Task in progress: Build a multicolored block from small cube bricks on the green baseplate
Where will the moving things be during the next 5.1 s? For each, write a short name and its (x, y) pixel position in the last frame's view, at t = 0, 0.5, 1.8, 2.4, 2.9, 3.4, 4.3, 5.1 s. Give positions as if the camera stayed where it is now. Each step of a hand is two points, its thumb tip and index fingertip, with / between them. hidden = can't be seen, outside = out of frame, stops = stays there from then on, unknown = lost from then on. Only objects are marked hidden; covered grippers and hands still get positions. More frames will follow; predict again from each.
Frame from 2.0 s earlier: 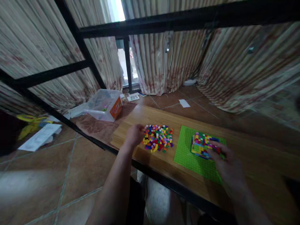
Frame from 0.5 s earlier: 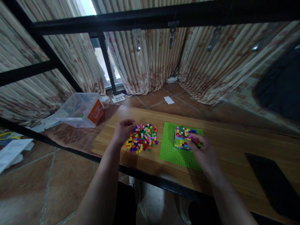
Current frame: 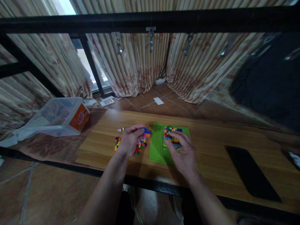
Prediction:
orange cube brick: (148, 135) (164, 139) hidden hidden hidden hidden hidden hidden
pink cube brick: (144, 136) (162, 139) (160, 135) (167, 136) hidden hidden (168, 135) hidden
blue cube brick: (148, 132) hidden (156, 135) (163, 135) hidden hidden (164, 135) (159, 135)
blue cube brick: (145, 130) hidden (154, 135) (160, 135) (161, 135) (161, 135) (161, 135) (155, 135)
left hand: (147, 130)/(145, 128) (164, 134)/(163, 136) (163, 138)/(161, 141) (169, 136)/(168, 138) (168, 136)/(168, 139) (169, 136)/(167, 139) (167, 137)/(167, 140) (163, 134)/(162, 139)
right hand: (168, 141)/(168, 135) (166, 141)/(163, 139) (184, 135)/(181, 135) (172, 137)/(171, 138) (176, 135)/(176, 133) (174, 136)/(175, 133) (170, 137)/(167, 136) (175, 138)/(172, 138)

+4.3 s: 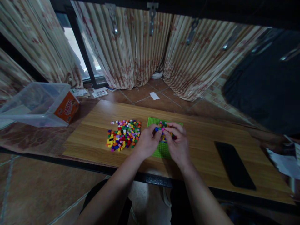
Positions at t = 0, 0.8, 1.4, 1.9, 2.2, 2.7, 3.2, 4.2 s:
left hand: (163, 131)/(163, 134) (158, 129)/(157, 133) (163, 132)/(162, 135) (163, 132)/(163, 135) (163, 132)/(163, 135) (162, 133)/(162, 135) (160, 133)/(161, 135) (159, 138)/(165, 132)
right hand: (165, 131)/(162, 130) (170, 132)/(167, 133) (168, 133)/(167, 135) (169, 131)/(169, 131) (169, 132)/(168, 131) (169, 132)/(169, 128) (164, 132)/(161, 131) (165, 131)/(162, 132)

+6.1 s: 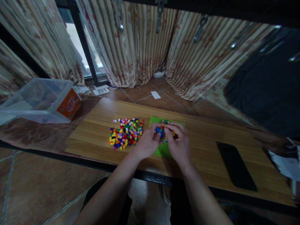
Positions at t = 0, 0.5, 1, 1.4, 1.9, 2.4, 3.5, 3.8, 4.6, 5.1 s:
blue cube brick: (158, 129) (158, 131) (157, 132) (161, 136) (162, 136) (162, 136) (160, 131) (164, 131) (184, 138) (183, 137)
blue cube brick: hidden hidden hidden hidden hidden hidden (155, 128) (156, 128) (160, 133) (162, 131)
left hand: (161, 134)/(164, 127) (161, 135)/(165, 125) (158, 136)/(164, 133) (161, 140)/(168, 137) (162, 140)/(169, 135) (161, 140)/(169, 134) (161, 133)/(165, 126) (160, 132)/(163, 124) (163, 136)/(167, 132) (164, 135)/(167, 137)
right hand: (167, 129)/(164, 127) (164, 131)/(161, 132) (170, 133)/(169, 133) (167, 133)/(164, 133) (172, 131)/(171, 129) (169, 130)/(169, 131) (161, 136)/(159, 128) (163, 135)/(162, 128) (184, 142)/(183, 137) (183, 139)/(181, 136)

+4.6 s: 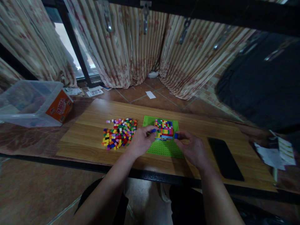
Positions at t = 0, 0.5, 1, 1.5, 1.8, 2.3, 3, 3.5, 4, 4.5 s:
blue cube brick: (176, 136) (175, 134) (170, 134) (169, 134) (170, 134) (171, 134) hidden hidden hidden hidden
blue cube brick: (153, 131) (155, 130) (154, 131) (159, 133) (162, 135) (167, 136) (169, 140) (169, 140) (170, 136) (169, 135)
left hand: (156, 134)/(160, 131) (157, 133)/(160, 135) (156, 134)/(158, 131) (157, 133)/(161, 134) (161, 137)/(164, 137) (166, 139)/(167, 139) (167, 143)/(171, 142) (166, 142)/(169, 142) (168, 137)/(171, 137) (168, 136)/(170, 137)
right hand: (176, 139)/(175, 135) (175, 137)/(174, 134) (173, 135)/(169, 135) (170, 135)/(169, 134) (174, 134)/(173, 130) (178, 131)/(175, 131) (171, 131)/(169, 131) (171, 131)/(169, 131) (179, 128)/(173, 134) (171, 131)/(170, 133)

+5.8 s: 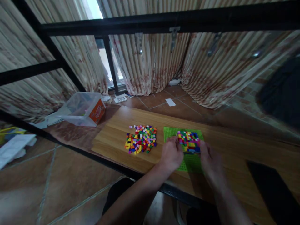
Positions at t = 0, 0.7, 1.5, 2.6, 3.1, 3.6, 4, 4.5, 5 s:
yellow cube brick: hidden hidden hidden (160, 136) (158, 134) (157, 133) (164, 135) (179, 143) (182, 143)
left hand: (178, 145)/(182, 141) (158, 134)/(164, 131) (133, 138)/(137, 139) (161, 138)/(163, 135) (161, 140)/(164, 140) (156, 135)/(158, 134) (162, 136)/(164, 135) (178, 144)/(181, 144) (182, 146)/(183, 147)
right hand: (201, 141)/(195, 145) (197, 139)/(198, 135) (193, 139)/(189, 138) (171, 141)/(168, 136) (165, 140)/(160, 139) (156, 145)/(152, 146) (162, 146)/(156, 145) (212, 139)/(209, 138) (211, 140)/(208, 139)

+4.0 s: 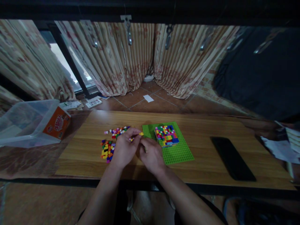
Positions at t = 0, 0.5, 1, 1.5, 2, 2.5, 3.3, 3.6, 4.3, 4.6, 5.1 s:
yellow cube brick: (142, 134) (158, 138) (161, 138) (161, 138) hidden hidden hidden hidden hidden hidden hidden
white cube brick: hidden hidden hidden hidden hidden hidden hidden hidden (138, 135) (151, 138) hidden
left hand: (140, 136)/(142, 134) (156, 140)/(159, 139) (161, 141)/(161, 141) (161, 142)/(161, 142) (161, 136)/(159, 144) (162, 137)/(160, 141) (112, 143)/(117, 140) (115, 144)/(121, 141) (140, 137)/(140, 139) (152, 139)/(153, 142) (127, 137)/(128, 143)
right hand: (142, 146)/(136, 146) (183, 128)/(181, 127) (182, 129)/(180, 128) (183, 129)/(181, 128) (177, 132)/(175, 131) (176, 134)/(173, 132) (174, 134)/(173, 133) (173, 134)/(173, 133) (176, 130)/(173, 129) (175, 130)/(171, 130) (172, 131)/(169, 132)

